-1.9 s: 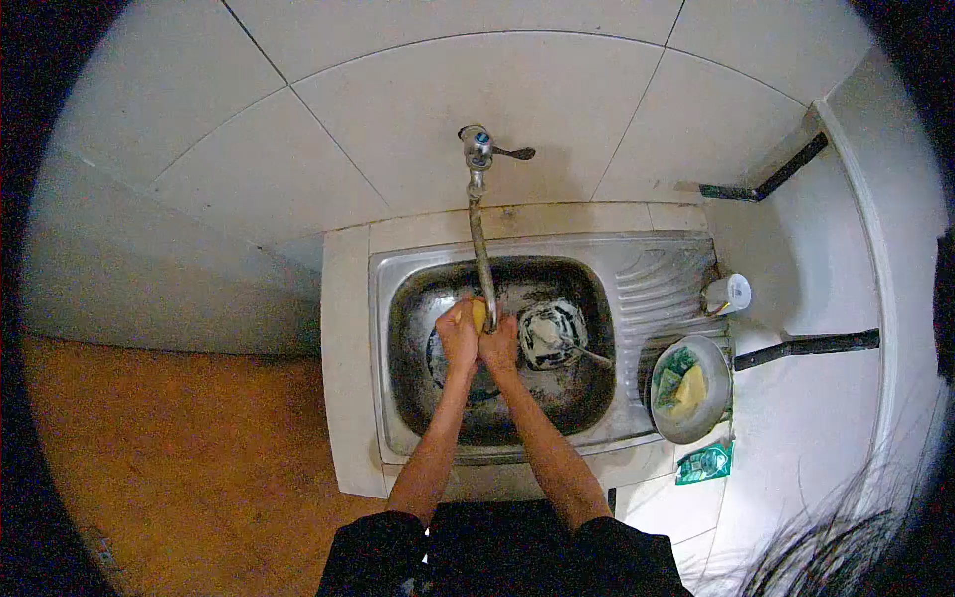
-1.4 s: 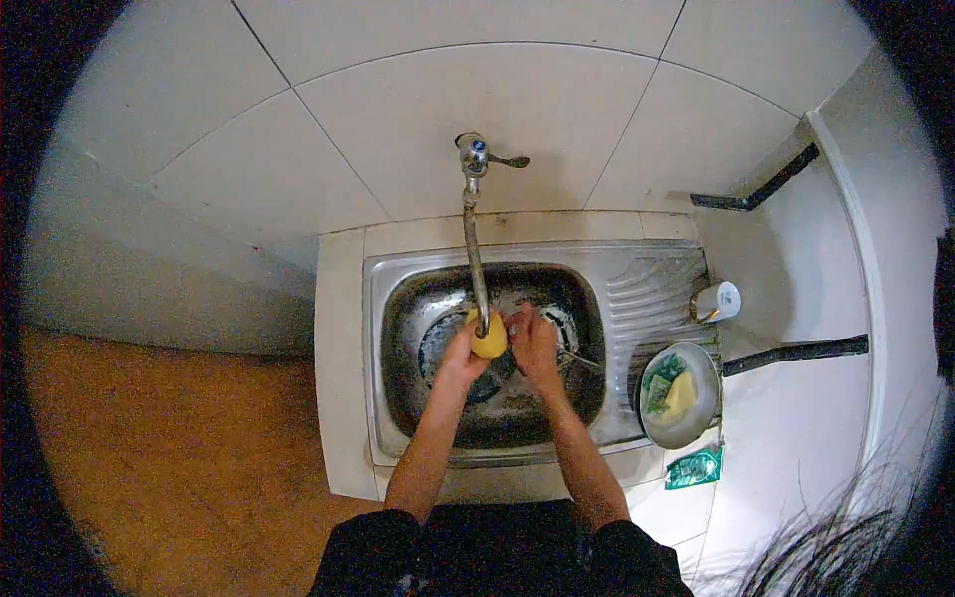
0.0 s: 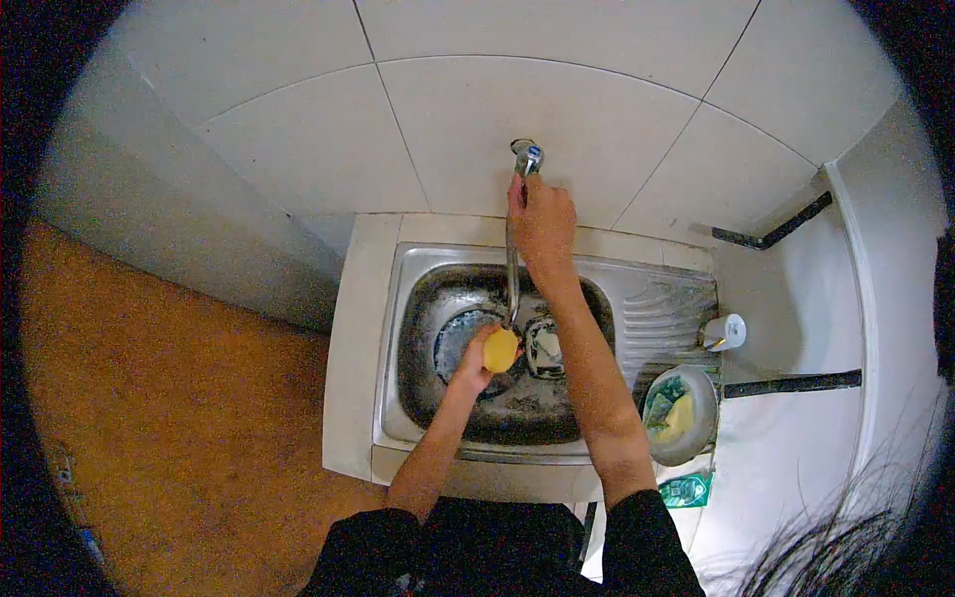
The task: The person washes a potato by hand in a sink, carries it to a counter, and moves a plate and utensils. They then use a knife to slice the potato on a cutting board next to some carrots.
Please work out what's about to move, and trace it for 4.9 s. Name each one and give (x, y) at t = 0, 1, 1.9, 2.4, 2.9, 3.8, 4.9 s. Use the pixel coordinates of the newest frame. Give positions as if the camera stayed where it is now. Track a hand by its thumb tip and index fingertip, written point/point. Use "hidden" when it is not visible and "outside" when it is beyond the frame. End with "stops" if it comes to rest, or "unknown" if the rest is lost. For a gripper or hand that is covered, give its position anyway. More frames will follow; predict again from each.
peeled yellow potato: (500, 349) (502, 351) (484, 346) (534, 369) (529, 378) outside outside
left hand: (489, 323)/(503, 329) (496, 325)/(507, 328) (476, 325)/(479, 321) (480, 364)/(475, 337) (391, 474)/(398, 451) outside outside
right hand: (512, 180)/(523, 195) (496, 175)/(514, 192) (598, 295)/(580, 291) (538, 375)/(530, 358) (522, 394)/(525, 368) outside outside

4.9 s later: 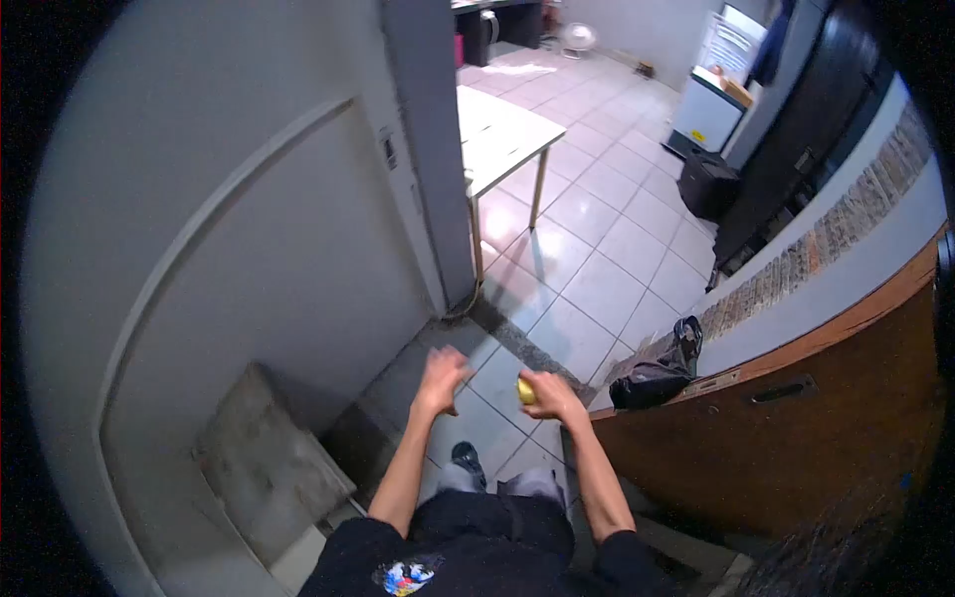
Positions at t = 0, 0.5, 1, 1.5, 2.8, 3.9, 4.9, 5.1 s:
peeled yellow potato: (527, 390) (604, 245) (645, 169) (639, 81) (573, 20) (488, 3) outside outside
left hand: (483, 404)/(491, 377) (577, 239)/(588, 245) (640, 156)/(655, 166) (632, 68)/(648, 82) (568, 15)/(577, 20) outside/(491, 2) outside outside
right hand: (521, 401)/(523, 380) (589, 246)/(599, 234) (646, 171)/(659, 164) (682, 123)/(676, 124) (610, 10)/(602, 8) (501, 6)/(501, 7) outside outside

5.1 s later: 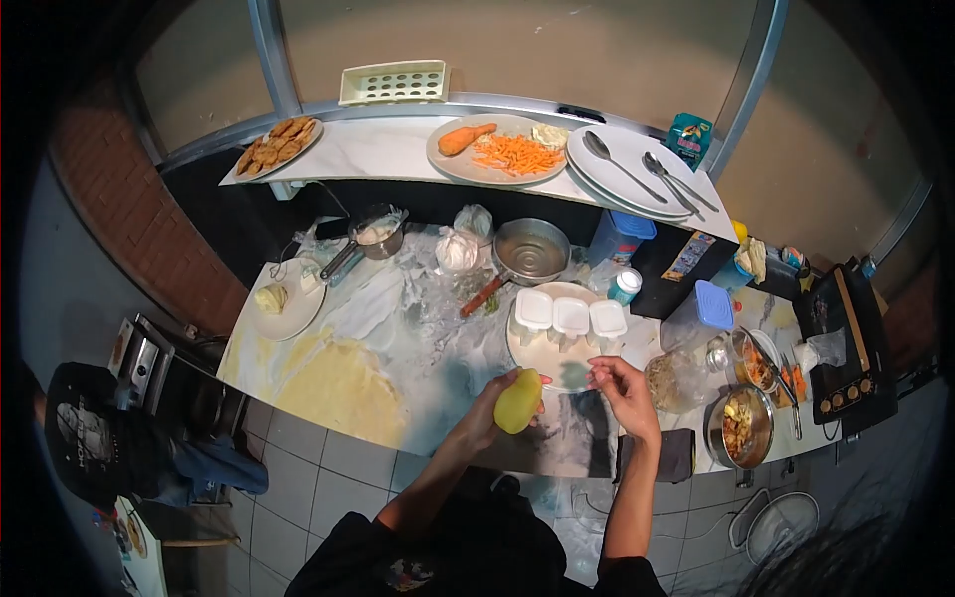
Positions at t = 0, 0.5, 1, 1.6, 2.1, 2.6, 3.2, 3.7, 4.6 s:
peeled yellow potato: (518, 401) (527, 344) (505, 333) (516, 335) (528, 330) (550, 278) (558, 268) (531, 321) (525, 333)
bunch of metal spoons and fork: (649, 175) (649, 175) (649, 175) (649, 175) (649, 175) (649, 175) (652, 172) (625, 162) (627, 163)
left hand: (513, 368)/(545, 380) (522, 311)/(552, 326) (500, 304)/(531, 317) (511, 308)/(543, 323) (520, 300)/(548, 313) (546, 245)/(570, 260) (554, 243)/(576, 248) (531, 303)/(549, 303) (525, 314)/(543, 315)
right hand: (597, 372)/(592, 364) (653, 223)/(645, 232) (677, 207)/(674, 228) (670, 212)/(675, 230) (672, 212)/(677, 230) (676, 213)/(677, 225) (669, 192)/(689, 192) (637, 189)/(649, 186) (650, 190)/(651, 180)

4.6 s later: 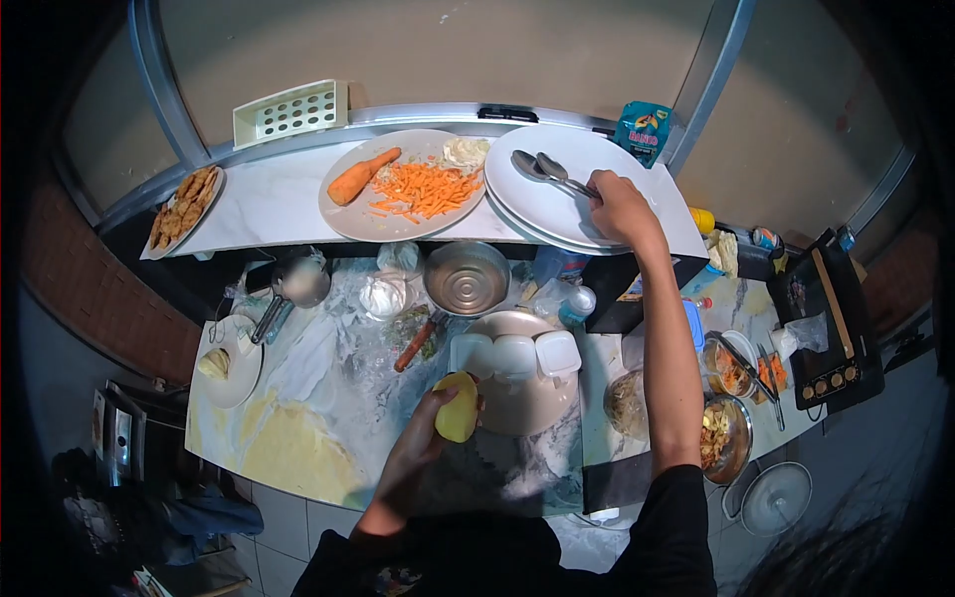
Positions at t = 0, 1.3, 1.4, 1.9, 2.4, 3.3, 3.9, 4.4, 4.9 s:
peeled yellow potato: (455, 407) (455, 418) (457, 417) (459, 416) (468, 407) (449, 400) (447, 404) (427, 395) (435, 396)
bunch of metal spoons and fork: (564, 178) (508, 350) (506, 352) (510, 353) (519, 355) stops
left hand: (451, 390)/(475, 380) (447, 400)/(467, 396) (448, 400)/(468, 395) (451, 397)/(471, 395) (463, 387)/(485, 382) (439, 380)/(465, 376) (438, 384)/(463, 378) (418, 374)/(439, 367) (425, 375)/(446, 370)
right hand: (596, 207)/(597, 193) (548, 369)/(534, 352) (548, 368)/(534, 352) (544, 355)/(539, 341) (647, 218)/(652, 246) (644, 219)/(648, 237) (636, 218)/(654, 220) (633, 220)/(645, 209) (641, 211)/(659, 202)

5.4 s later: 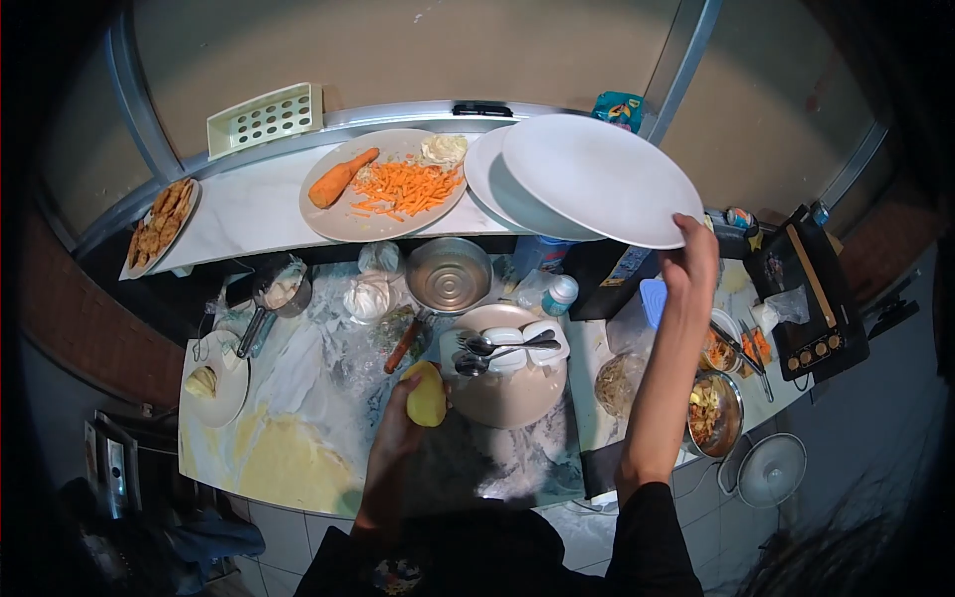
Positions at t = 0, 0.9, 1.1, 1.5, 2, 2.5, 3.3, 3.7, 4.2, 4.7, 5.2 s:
peeled yellow potato: (425, 394) (597, 463) (636, 492) (706, 535) (744, 511) (803, 410) (809, 339) (798, 349) (779, 352) (769, 368) (770, 368)
large white plate: (601, 179) (785, 491) (786, 532) (793, 577) (812, 551) (854, 424) (853, 290) (846, 284) (855, 302) (786, 302) (743, 291)
left hand: (413, 375)/(435, 367) (602, 448)/(616, 446) (641, 480)/(652, 479) (715, 523)/(717, 520) (752, 499)/(751, 498) (807, 398)/(807, 399) (809, 326)/(807, 327) (798, 336)/(794, 336) (778, 340)/(774, 338) (767, 355)/(763, 354) (770, 354)/(765, 356)
right hand: (676, 212)/(672, 204) (781, 554)/(781, 544) (774, 582)/(772, 574) outside (801, 584)/(799, 579) (854, 459)/(851, 456) (860, 304)/(857, 300) (855, 294)/(851, 289) (864, 312)/(858, 306) (793, 308)/(789, 301) (752, 289)/(747, 283)

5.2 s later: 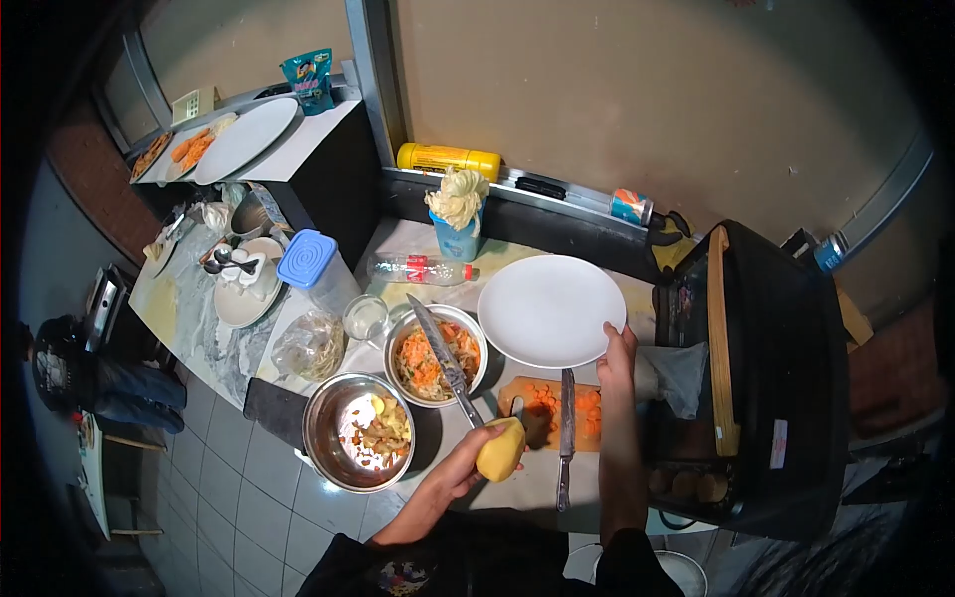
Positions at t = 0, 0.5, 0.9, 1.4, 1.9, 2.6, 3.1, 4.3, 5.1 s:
peeled yellow potato: (500, 449) (521, 440) (533, 439) (520, 429) (501, 439) (452, 420) (452, 436) (448, 452) (494, 435)
large white plate: (552, 310) (541, 298) (536, 298) (524, 296) stops
long steel knife: (446, 361) (446, 361) (446, 361) (446, 361) (446, 361) (446, 361) (446, 361) (511, 376) (525, 416)
left hand: (501, 425)/(520, 429) (519, 412)/(539, 419) (529, 412)/(543, 418) (512, 403)/(522, 400) (495, 414)/(515, 414) (432, 395)/(465, 391) (432, 412)/(462, 406) (436, 429)/(455, 423) (496, 418)/(503, 414)
right hand: (606, 321)/(608, 311) (594, 304)/(593, 296) (587, 302)/(586, 295) (575, 302)/(579, 300) (574, 313)/(583, 313) (561, 468)/(575, 467) (561, 463)/(578, 458) (513, 444)/(517, 443) (524, 466)/(529, 467)

